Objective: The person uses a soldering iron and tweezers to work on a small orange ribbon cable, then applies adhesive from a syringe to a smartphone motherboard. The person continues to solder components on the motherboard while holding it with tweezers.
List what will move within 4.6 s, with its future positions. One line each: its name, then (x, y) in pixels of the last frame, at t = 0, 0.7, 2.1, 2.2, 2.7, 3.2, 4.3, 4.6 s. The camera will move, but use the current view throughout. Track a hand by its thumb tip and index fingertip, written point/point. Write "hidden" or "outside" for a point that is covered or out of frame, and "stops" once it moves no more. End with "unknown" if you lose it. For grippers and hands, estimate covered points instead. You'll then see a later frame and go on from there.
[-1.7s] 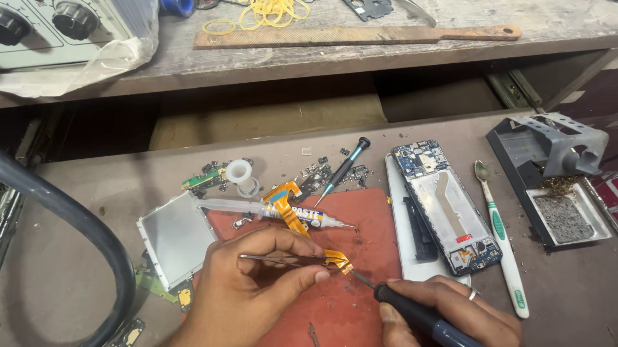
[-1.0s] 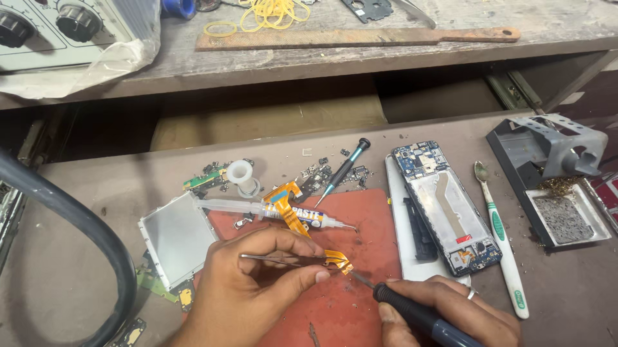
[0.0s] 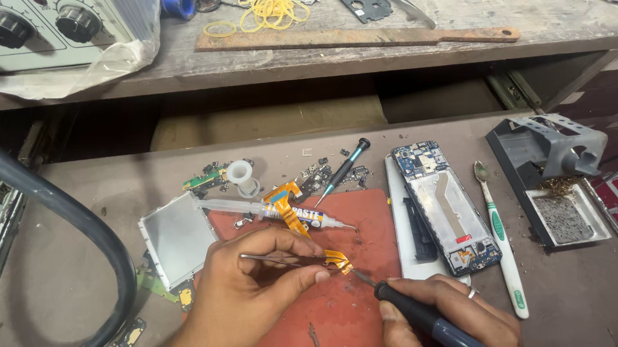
soldering iron with dark blue handle: (424, 317) (437, 295) (425, 324) (423, 325) (419, 324) (419, 325) (423, 322) (426, 322)
right hand: (389, 305)/(396, 288) (405, 281)/(409, 257) (401, 311)/(400, 289) (397, 311)/(397, 290) (392, 310)/(394, 290) (392, 311)/(393, 290) (398, 307)/(398, 287) (400, 305)/(402, 285)

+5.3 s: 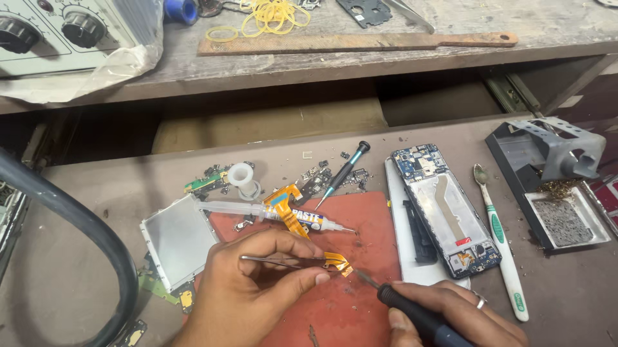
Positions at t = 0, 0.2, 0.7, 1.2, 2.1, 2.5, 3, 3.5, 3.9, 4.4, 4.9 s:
soldering iron with dark blue handle: (426, 322) (424, 322) (424, 320) (423, 321) (421, 323) (422, 321) (423, 320) (426, 319) (435, 317) (529, 298) outside
dark metal tweezers: (283, 261) (283, 261) (283, 261) (283, 261) (283, 262) (283, 262) (283, 261) (282, 263) (285, 255) (325, 250) (614, 125)
orange ribbon cable: (294, 226) (294, 226) (294, 225) (294, 225) (293, 225) (293, 225) (293, 225) (292, 224) (293, 211) stops
left hand: (314, 275)/(310, 259) (315, 274)/(311, 258) (314, 274)/(310, 258) (315, 276)/(309, 258) (314, 275)/(310, 259) (312, 275)/(310, 259) (316, 275)/(310, 257) (315, 277)/(305, 258) (310, 269)/(306, 251) (360, 270)/(354, 235) outside
right hand: (393, 305)/(400, 288) (396, 305)/(400, 288) (395, 304)/(399, 287) (393, 306)/(399, 289) (396, 308)/(397, 289) (392, 306)/(397, 287) (392, 306)/(397, 286) (395, 304)/(399, 285) (403, 302)/(417, 285) (486, 288)/(507, 269) outside

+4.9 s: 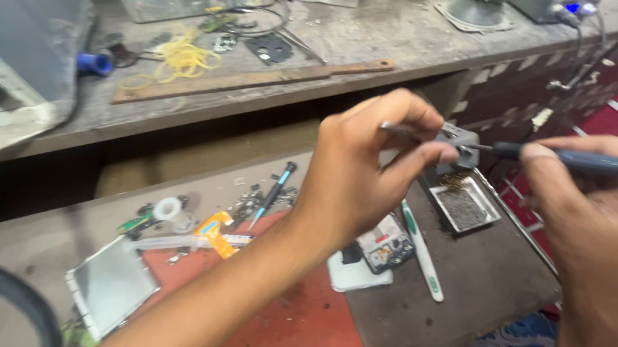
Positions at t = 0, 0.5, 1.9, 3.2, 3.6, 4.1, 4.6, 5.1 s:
soldering iron with dark blue handle: (560, 158) (557, 142) (507, 165) stops
dark metal tweezers: (415, 134) (448, 97) (345, 151) (226, 236) (261, 257) (387, 209) (408, 203) (402, 200)
opened smartphone with motherboard: (379, 234) (379, 234) (373, 210) (302, 263) (278, 267) (286, 267) (283, 263) (257, 272)
left hand: (449, 147)/(428, 127) (479, 111)/(457, 101) (373, 166)/(360, 157) (258, 244)/(253, 229) (287, 277)/(277, 253) (238, 296)/(263, 290) (253, 316)/(254, 304) (278, 317)/(274, 306)
right hand: (537, 157)/(544, 156) (493, 138)/(502, 131) (357, 238)/(394, 182) (278, 314)/(348, 260) (317, 282)/(329, 231) (376, 241)/(381, 204) (387, 241)/(394, 205) (380, 243)/(387, 208)

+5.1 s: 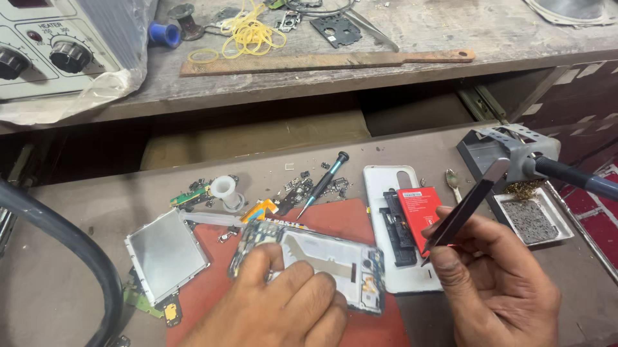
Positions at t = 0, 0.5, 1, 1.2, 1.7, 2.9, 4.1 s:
dark metal tweezers: (466, 207) (473, 217) (469, 240) (466, 240) (455, 250) (441, 229) (434, 233)
opened smartphone with motherboard: (309, 267) (312, 269) (319, 269) (319, 269) (321, 268) (318, 270) (320, 276)
left hand: (330, 316)/(326, 304) (337, 322)/(333, 263) (333, 308)/(326, 248) (337, 310)/(331, 247) (349, 290)/(346, 234) (358, 320)/(348, 238) (356, 325)/(355, 231)
right hand: (439, 250)/(447, 214) (435, 249)/(452, 206) (431, 255)/(442, 225) (431, 256)/(441, 228) (423, 261)/(430, 239) (431, 237)/(438, 221) (425, 242)/(436, 233)

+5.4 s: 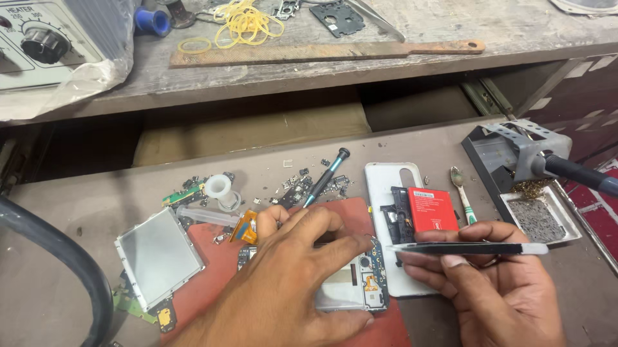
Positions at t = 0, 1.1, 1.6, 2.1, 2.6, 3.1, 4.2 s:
dark metal tweezers: (465, 249) (464, 255) (481, 239) (483, 232) (433, 222) (438, 223) (434, 219)
labelled paste syringe: (224, 219) (224, 219) (224, 219) (224, 219) (283, 229) (298, 212) (436, 241)
left hand: (361, 332)/(365, 250) (361, 326)/(360, 238) (361, 320)/(356, 243) (307, 223)/(323, 187) (262, 239)/(282, 228) (281, 231)/(316, 179) (389, 276)/(379, 251)
right hand: (457, 260)/(465, 230) (450, 261)/(451, 244) (454, 253)/(460, 228) (458, 247)/(468, 219) (433, 225)/(444, 219) (429, 228)/(446, 206) (447, 254)/(522, 190)

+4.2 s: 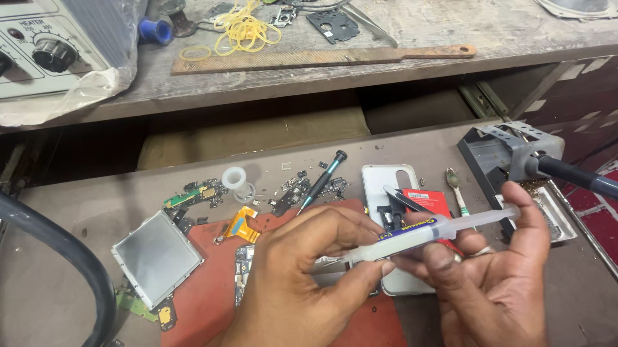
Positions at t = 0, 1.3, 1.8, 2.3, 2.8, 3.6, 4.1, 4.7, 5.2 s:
labelled paste syringe: (425, 233) (474, 251) (473, 251) (473, 253) (474, 255) (475, 255) (473, 253) stops
left hand: (380, 268)/(371, 244) (341, 311)/(340, 239) stops
right hand: (438, 248)/(509, 186) (470, 257)/(584, 208) (465, 256)/(577, 209) (465, 257)/(578, 207) (467, 260)/(577, 218) (467, 260)/(583, 212) (466, 260)/(579, 211) (468, 256)/(581, 213) (466, 253)/(580, 216)

